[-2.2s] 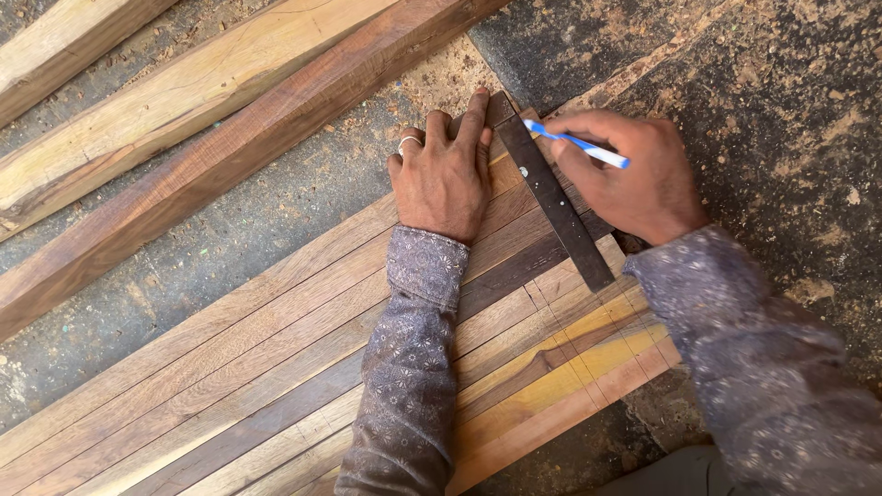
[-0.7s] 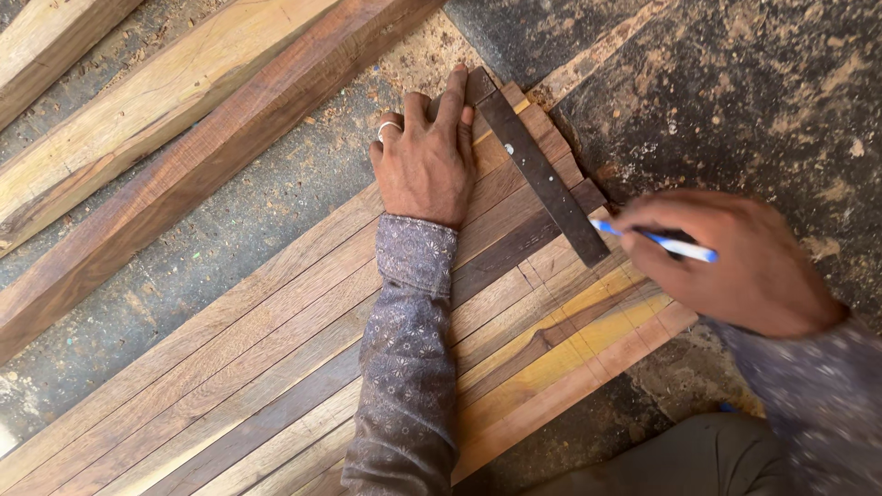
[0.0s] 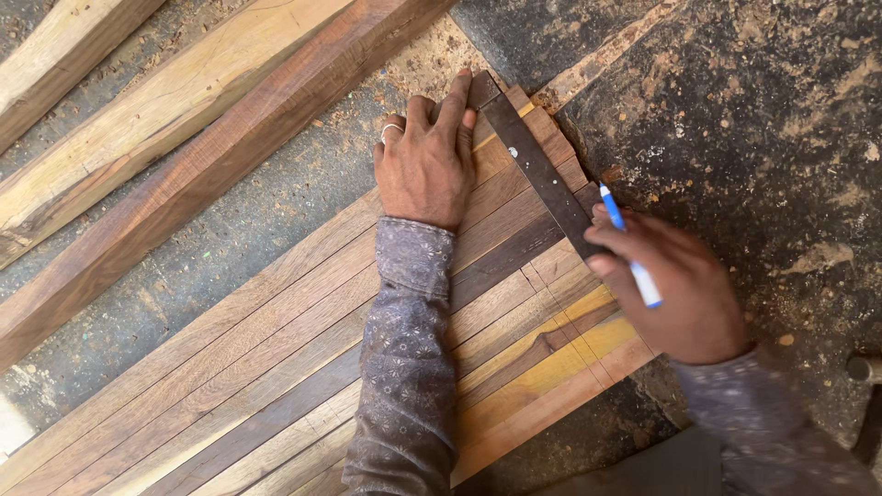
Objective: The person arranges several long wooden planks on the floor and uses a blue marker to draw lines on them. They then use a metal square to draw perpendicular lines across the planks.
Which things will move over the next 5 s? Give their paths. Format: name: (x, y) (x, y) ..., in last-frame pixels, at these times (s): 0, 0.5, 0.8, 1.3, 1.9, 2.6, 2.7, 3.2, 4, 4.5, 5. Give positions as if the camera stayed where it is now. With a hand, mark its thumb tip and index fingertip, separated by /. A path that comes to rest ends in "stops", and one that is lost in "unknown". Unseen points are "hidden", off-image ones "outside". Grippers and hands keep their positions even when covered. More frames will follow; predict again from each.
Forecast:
metal try square: (529, 160) (517, 174) (515, 176) (510, 180) (507, 175) (466, 162) (466, 162) (471, 166) (474, 163) (488, 166) (489, 166)
blue and white pen: (630, 247) (599, 274) (599, 281) (604, 276) (611, 271) (586, 266) (586, 265) (596, 238) (528, 175) (553, 180) (596, 236)
left hand: (472, 110)/(461, 71) (455, 125)/(445, 90) (448, 132)/(432, 94) (447, 131)/(432, 107) (441, 121)/(430, 88) (396, 112)/(385, 74) (396, 113)/(384, 75) (401, 120)/(389, 88) (412, 121)/(401, 85) (426, 121)/(414, 85) (427, 122)/(416, 86)
right hand: (598, 264)/(600, 231) (574, 289)/(574, 267) (575, 294)/(574, 270) (570, 294)/(577, 270) (570, 290)/(581, 267) (542, 280)/(560, 263) (540, 281)/(557, 265) (571, 243)/(557, 217) (503, 176)/(504, 166) (534, 192)/(533, 175) (575, 248)/(574, 225)

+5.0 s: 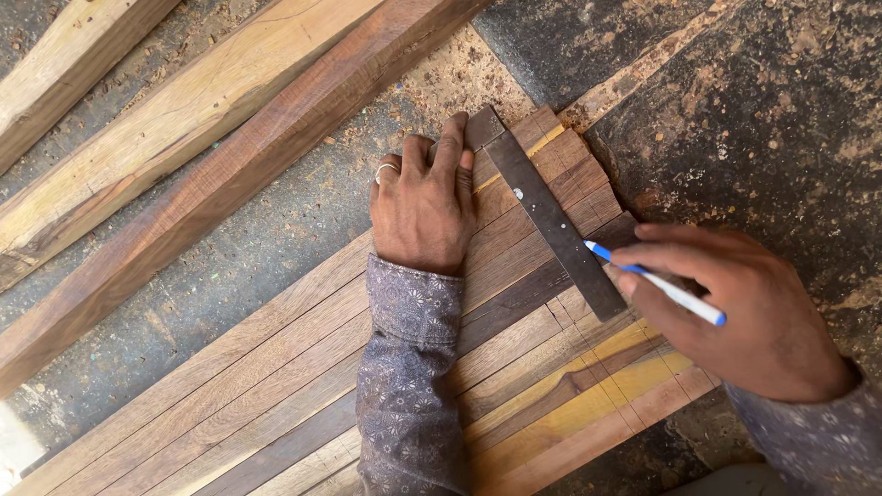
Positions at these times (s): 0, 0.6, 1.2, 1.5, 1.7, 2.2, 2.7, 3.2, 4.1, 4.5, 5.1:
metal try square: (535, 200) (537, 199) (539, 199) (539, 201) (539, 200) (535, 202) (517, 231) (515, 234) (507, 235) stops
blue and white pen: (655, 282) (613, 200) (579, 96) (577, 131) (598, 142) (697, 201) (688, 281) (684, 284) (672, 274) (599, 346) (615, 363)
left hand: (468, 151)/(457, 112) (472, 150)/(458, 112) (473, 155)/(462, 112) (472, 154)/(460, 114) (471, 154)/(459, 117) (466, 155)/(455, 122) (446, 188)/(442, 150) (446, 189)/(443, 149) (434, 195)/(435, 148) (442, 181)/(433, 155) (436, 176)/(431, 159)
right hand: (631, 295)/(628, 267) (592, 223)/(592, 219) (550, 119)/(551, 114) (547, 139)/(549, 123) (563, 146)/(565, 139) (653, 205)/(635, 182) (659, 283)/(656, 254) (655, 285)/(651, 257) (639, 286)/(641, 250) (573, 362)/(571, 334) (573, 377)/(573, 350)

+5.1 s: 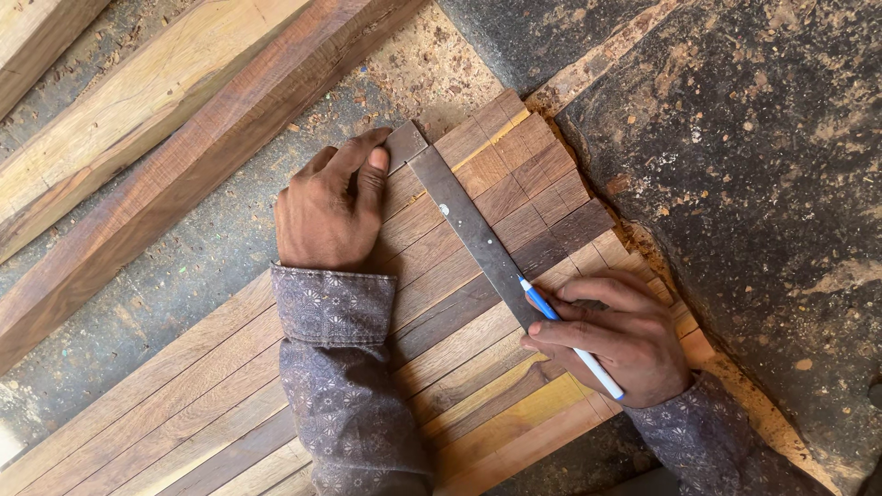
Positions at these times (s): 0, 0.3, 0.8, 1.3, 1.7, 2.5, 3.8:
blue and white pen: (571, 338) (567, 342) (566, 345) (578, 326) (580, 323) (591, 347) (591, 344)
right hand: (531, 351)/(529, 326) (532, 349)/(529, 332) (534, 350)/(528, 332) (533, 346)/(542, 314) (541, 342)/(547, 315) (550, 341)/(553, 337) (548, 335)/(549, 335)

